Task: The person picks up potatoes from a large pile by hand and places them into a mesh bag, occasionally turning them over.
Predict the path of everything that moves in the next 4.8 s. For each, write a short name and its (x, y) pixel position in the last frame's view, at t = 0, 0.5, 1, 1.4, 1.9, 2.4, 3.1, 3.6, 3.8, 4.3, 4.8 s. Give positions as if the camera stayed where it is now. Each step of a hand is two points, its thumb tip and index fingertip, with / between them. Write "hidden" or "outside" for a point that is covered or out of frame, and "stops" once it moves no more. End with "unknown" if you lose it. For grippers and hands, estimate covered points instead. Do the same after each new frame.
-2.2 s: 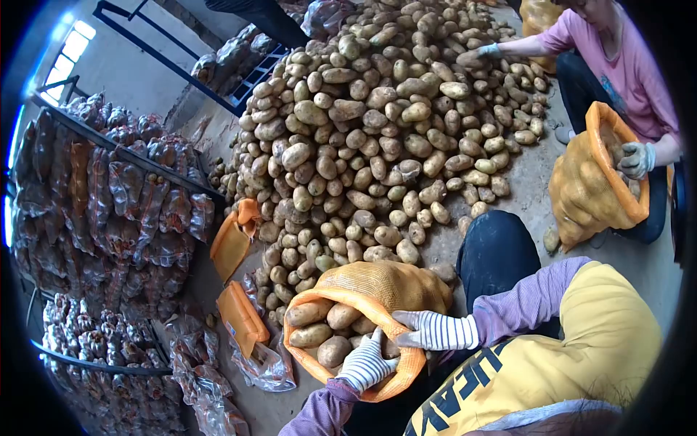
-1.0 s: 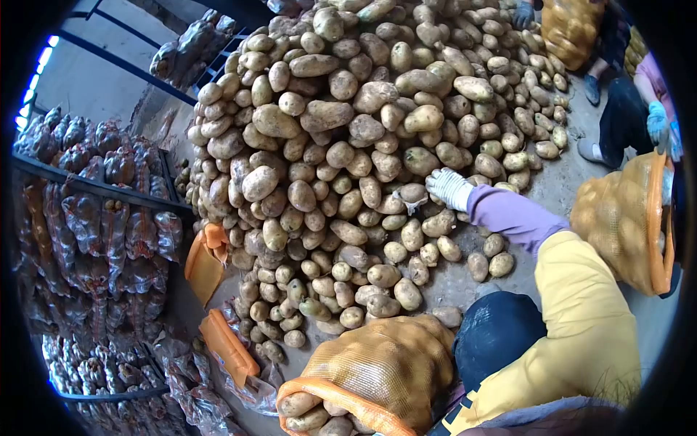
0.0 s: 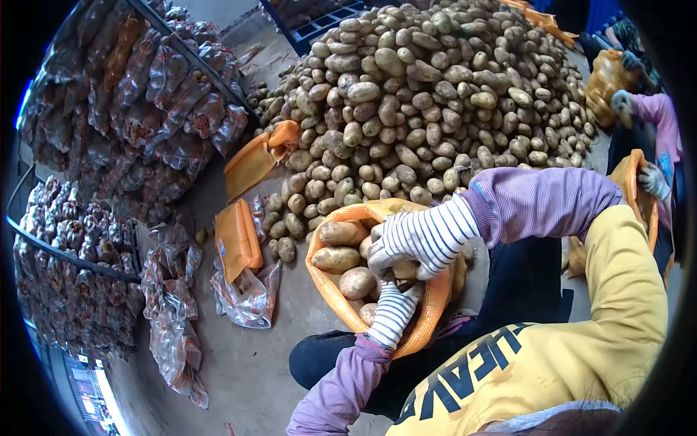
orange mesh bag: (383, 275) (392, 266) (418, 246) (410, 237) (398, 252) (390, 274) (399, 262) (429, 225) (419, 233) (405, 246) (401, 264)
large brown potato: hidden hidden (504, 139) (487, 146) (464, 128) (406, 248) (433, 232) hidden hidden hidden hidden
small oval potato: (477, 195) (477, 195) (477, 195) (477, 195) (477, 195) (477, 195) (477, 195) (477, 195) (477, 195) (463, 198) (384, 281)
left hand: (420, 283)/(402, 264) (409, 262)/(397, 251) (450, 268)/(434, 255) (447, 264)/(432, 252) (446, 287)/(433, 275) (446, 269)/(430, 260) (438, 239)/(418, 235) (462, 251)/(438, 234) (464, 257)/(445, 242) (461, 272)/(441, 259) (465, 273)/(443, 263)
right hand: (408, 277)/(382, 273) (460, 281)/(444, 260) (469, 303)/(461, 292) (481, 155)/(483, 143) (470, 139)/(458, 120) (416, 264)/(390, 246) (438, 212)/(431, 197) (450, 219)/(443, 212) (458, 174)/(447, 172) (462, 201)/(459, 186) (398, 275)/(375, 273)

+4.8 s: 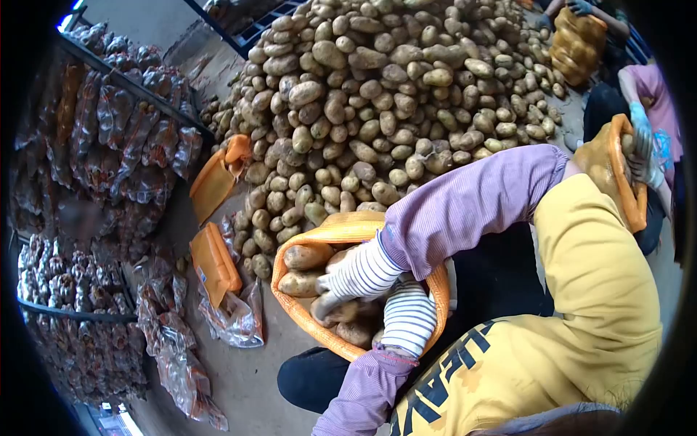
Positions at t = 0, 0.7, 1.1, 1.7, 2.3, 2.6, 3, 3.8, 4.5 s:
orange mesh bag: (362, 283) (389, 240) (386, 235) (353, 287) (359, 291) (370, 263) (372, 243) (356, 276) (339, 320)
small yellowish potato: (488, 201) (488, 201) (485, 206) (456, 151) (391, 305) (401, 295) stops
small tan potato: (466, 200) (466, 200) (466, 200) (466, 200) (461, 199) (459, 198) (456, 197) (439, 233) (322, 300)
left hand: (432, 284)/(407, 274) (423, 285)/(409, 261) (422, 289)/(404, 267) (362, 282)/(358, 258) (362, 280)/(339, 255) (404, 285)/(390, 265) (397, 284)/(378, 252) (404, 280)/(368, 249) (357, 343)/(342, 324)
right hand: (355, 302)/(332, 303) (474, 183)/(468, 170) (491, 213)/(477, 191) (452, 177)/(444, 153) (403, 301)/(370, 292) (411, 147)/(394, 148) (457, 205)/(450, 198) (440, 228)/(435, 218) (340, 312)/(307, 294)

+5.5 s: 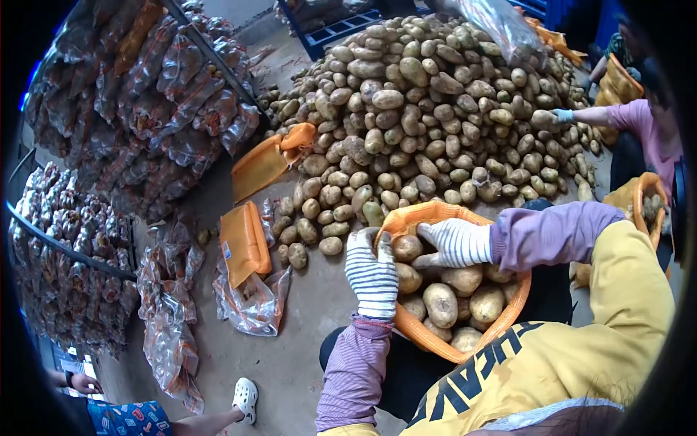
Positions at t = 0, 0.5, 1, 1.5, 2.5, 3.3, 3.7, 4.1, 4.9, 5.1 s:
orange mesh bag: (452, 278) (442, 272) (438, 268) (458, 245) (446, 256) (449, 269) (441, 239) (451, 254) (470, 269) (467, 269)
smooth tan potato: hidden hidden hidden hidden (468, 189) (439, 266) stops
large round beige potato: hidden hidden hidden hidden hidden hidden (381, 97) (400, 118) (411, 247) (422, 246)
left hand: (384, 238)/(379, 236) (372, 229)/(365, 228) (385, 242)/(367, 227) (417, 225)/(384, 223) (387, 239)/(372, 225) (382, 241)/(374, 232) (386, 240)/(376, 231) (384, 242)/(371, 233) (437, 262)/(388, 239) (437, 263)/(399, 234)
right hand: (415, 265)/(418, 236) (383, 240)/(382, 237) (522, 158)/(511, 147) (517, 282)/(517, 275) (470, 192)/(459, 181) (417, 185)/(402, 173) (385, 112)/(383, 89) (402, 101)/(387, 120) (447, 260)/(430, 250) (457, 264)/(443, 258)

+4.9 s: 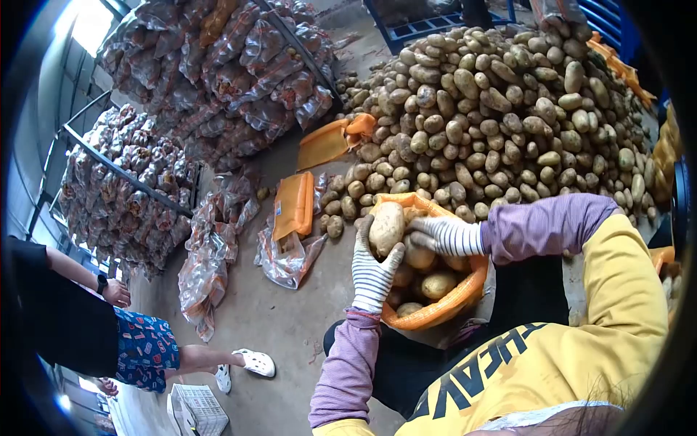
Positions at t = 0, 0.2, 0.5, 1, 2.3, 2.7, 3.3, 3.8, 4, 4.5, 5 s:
orange mesh bag: (430, 264) (428, 263) (431, 264) (442, 247) (430, 255) (428, 248) (447, 199) (444, 195) (442, 210) (425, 250) (437, 247)
large round beige potato: (387, 229) (396, 232) (411, 226) (407, 211) hidden hidden hidden hidden hidden hidden hidden
large speckled potato: hidden hidden hidden hidden (394, 218) (428, 207) (439, 191) (440, 184) (438, 186) hidden hidden
large yellowish oval potato: (466, 84) (466, 84) (466, 84) (466, 84) (466, 84) (466, 84) (466, 82) (458, 112) (446, 130) (419, 221) (448, 220)
left hand: (403, 247)/(372, 219) (403, 248)/(381, 217) (419, 240)/(396, 207) (411, 223)/(393, 202) (400, 234)/(377, 208) (436, 208)/(416, 193) (435, 191)/(422, 188) (436, 189)/(419, 183) (444, 203)/(400, 169) (428, 238)/(398, 205) (473, 237)/(449, 202)
right hand: (412, 249)/(404, 237) (419, 255)/(414, 248) (412, 208)/(415, 197) (428, 196)/(423, 195) (425, 194)/(425, 173) (444, 195)/(443, 189) (467, 96)/(478, 79) (462, 96)/(457, 100) (457, 107)/(439, 113) (450, 202)/(450, 194) (467, 207)/(464, 193)

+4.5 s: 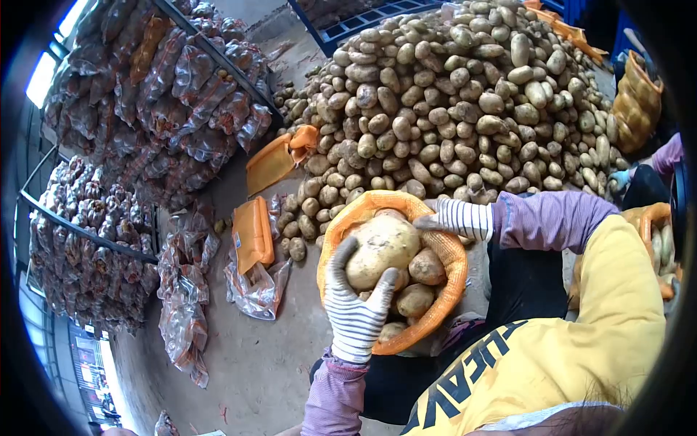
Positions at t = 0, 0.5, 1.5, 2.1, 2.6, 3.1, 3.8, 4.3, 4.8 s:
orange mesh bag: (394, 270) (407, 266) (400, 252) (390, 269) (393, 265) (394, 264) (396, 261) (400, 261) (402, 254)
large yellowish oval potato: (381, 251) (418, 229) hidden hidden hidden hidden hidden hidden hidden
large pale scarred potato: hidden hidden (475, 107) (339, 306) (390, 294) (417, 259) (410, 262) (412, 242) (407, 239)
left hand: (395, 271)/(353, 242) (444, 249)/(410, 216) (427, 244)/(387, 208) (334, 326)/(318, 302) (399, 314)/(370, 277) (424, 280)/(394, 245) (428, 279)/(399, 243) (396, 218)/(380, 213) (363, 264)/(332, 240)
right hand: (412, 217)/(410, 205) (432, 221)/(425, 203) (480, 91)/(471, 95) (438, 304)/(412, 286) (456, 273)/(444, 269) (467, 285)/(461, 275) (374, 208)/(370, 190) (376, 199)/(377, 180) (427, 169)/(412, 147)

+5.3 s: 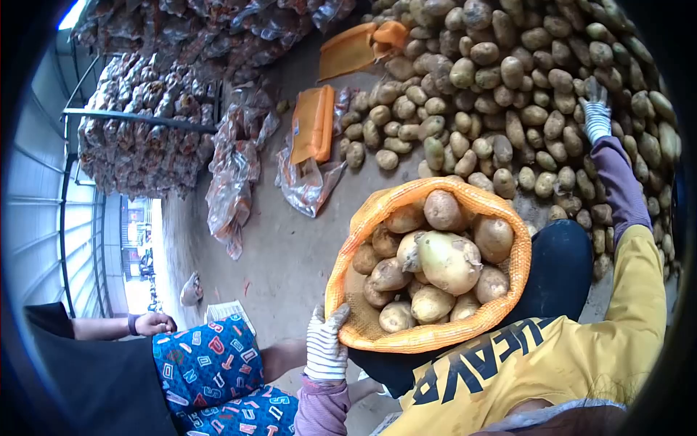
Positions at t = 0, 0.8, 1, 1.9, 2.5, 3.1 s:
orange mesh bag: (427, 267) (414, 285) (396, 301) (433, 277) (424, 266) (409, 286)
dirt-patched potato: (589, 92) (378, 273) (394, 270) (389, 296) (416, 298) (416, 298)
large long tan potato: hidden hidden hidden hidden (589, 54) (394, 295)
left hand: (345, 307)/(340, 294) (344, 312)/(343, 293) (337, 322)/(336, 303) (367, 290)/(357, 264) (325, 266)/(319, 262) (321, 261)/(327, 249)
right hand: (583, 109)/(583, 86) (374, 332)/(346, 309) (389, 319)/(376, 297) (393, 345)/(377, 320) (591, 56)/(598, 38) (413, 259)/(405, 238)

